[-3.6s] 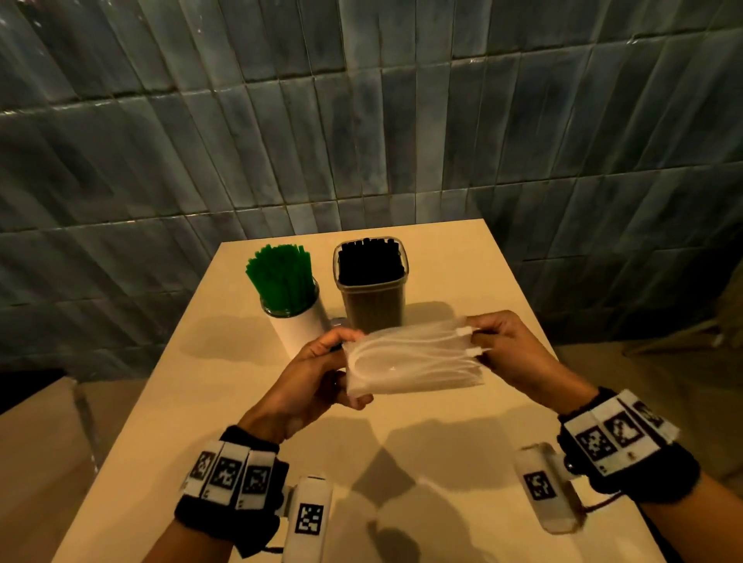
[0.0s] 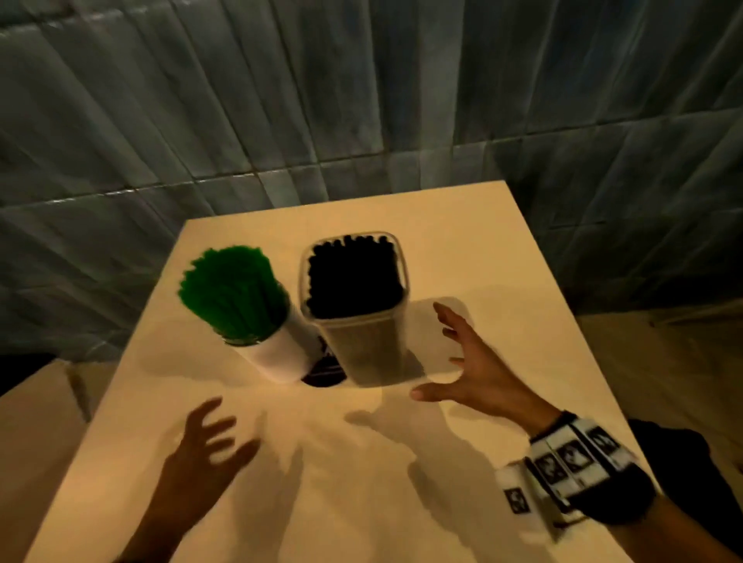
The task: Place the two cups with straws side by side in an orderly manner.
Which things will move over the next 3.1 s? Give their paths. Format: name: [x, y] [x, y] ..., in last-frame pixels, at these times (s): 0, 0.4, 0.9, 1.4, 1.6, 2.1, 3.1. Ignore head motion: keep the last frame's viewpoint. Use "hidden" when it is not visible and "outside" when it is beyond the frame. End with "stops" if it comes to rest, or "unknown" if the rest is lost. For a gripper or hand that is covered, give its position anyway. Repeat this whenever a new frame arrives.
white cup with green straws: [253, 318] [254, 314] [247, 298] [203, 204] [212, 189] [212, 184] [217, 184]
clear container with black straws: [358, 310] [361, 306] [342, 290] [287, 178] [272, 165] [263, 163] [270, 166]

